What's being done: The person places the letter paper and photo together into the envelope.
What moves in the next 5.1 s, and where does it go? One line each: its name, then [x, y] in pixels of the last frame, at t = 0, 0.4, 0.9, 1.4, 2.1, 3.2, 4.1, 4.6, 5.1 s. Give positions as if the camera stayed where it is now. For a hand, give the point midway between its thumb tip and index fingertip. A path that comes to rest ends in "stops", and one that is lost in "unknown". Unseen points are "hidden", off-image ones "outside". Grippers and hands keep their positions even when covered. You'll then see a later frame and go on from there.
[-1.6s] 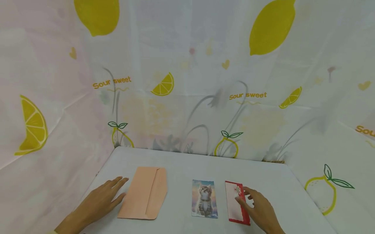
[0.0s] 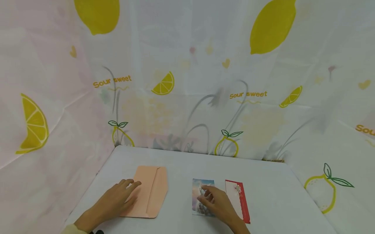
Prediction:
left hand: [135, 191] [137, 192] [140, 192] [143, 191] [147, 192] [150, 197] [149, 193] [150, 194] [151, 198]
right hand: [196, 194] [185, 194] [169, 197] [156, 198] [152, 201] stops

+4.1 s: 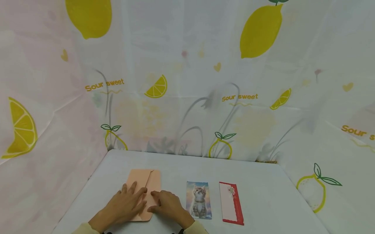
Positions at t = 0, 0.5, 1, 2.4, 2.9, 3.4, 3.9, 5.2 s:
right hand: [145, 202] [144, 203] [145, 202] [146, 200] [162, 196] [184, 197] [200, 200] [204, 204]

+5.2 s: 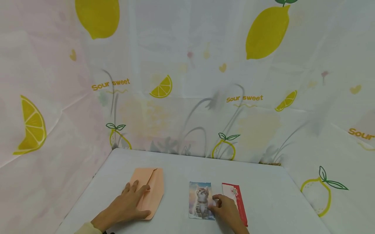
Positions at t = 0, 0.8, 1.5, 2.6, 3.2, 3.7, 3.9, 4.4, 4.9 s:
kitten photo: [201, 200] [202, 200] [201, 196] [197, 192] [194, 191] [190, 190] [189, 191] [185, 190] [181, 190]
right hand: [207, 204] [210, 206] [209, 202] [204, 198] [201, 197] [198, 196] [197, 196] [193, 196] [189, 195]

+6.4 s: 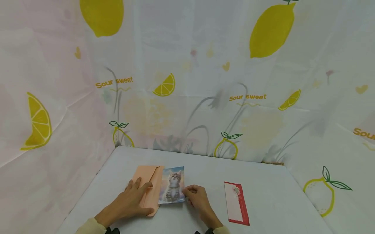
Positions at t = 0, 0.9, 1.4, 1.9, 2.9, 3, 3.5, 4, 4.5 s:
kitten photo: [172, 185] [164, 187] [160, 187] [157, 187] [152, 188] stops
right hand: [179, 191] [171, 192] [167, 193] [163, 193] [154, 195] [153, 195] [149, 197] [146, 197] [153, 195]

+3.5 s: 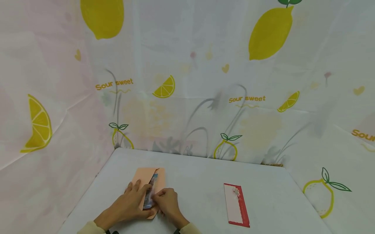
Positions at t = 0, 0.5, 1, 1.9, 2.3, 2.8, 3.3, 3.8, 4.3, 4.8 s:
right hand: [149, 199] [146, 199] [153, 196] [184, 193] [200, 194] [213, 196] [222, 198] [228, 199] [232, 202] [237, 205]

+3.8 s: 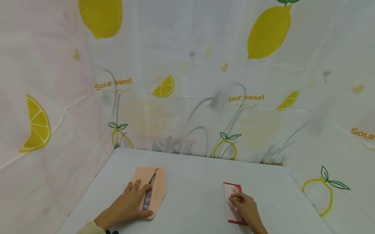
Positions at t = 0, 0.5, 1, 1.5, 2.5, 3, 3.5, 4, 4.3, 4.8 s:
red-bordered letter paper: [236, 203] [236, 203] [236, 203] [236, 204] [236, 204] [234, 202] [232, 199] [230, 197] [227, 196] [225, 195]
right hand: [227, 198] [232, 201] [236, 204] [238, 211] [239, 211] [239, 208] [238, 204] [235, 201] [233, 200] [230, 199]

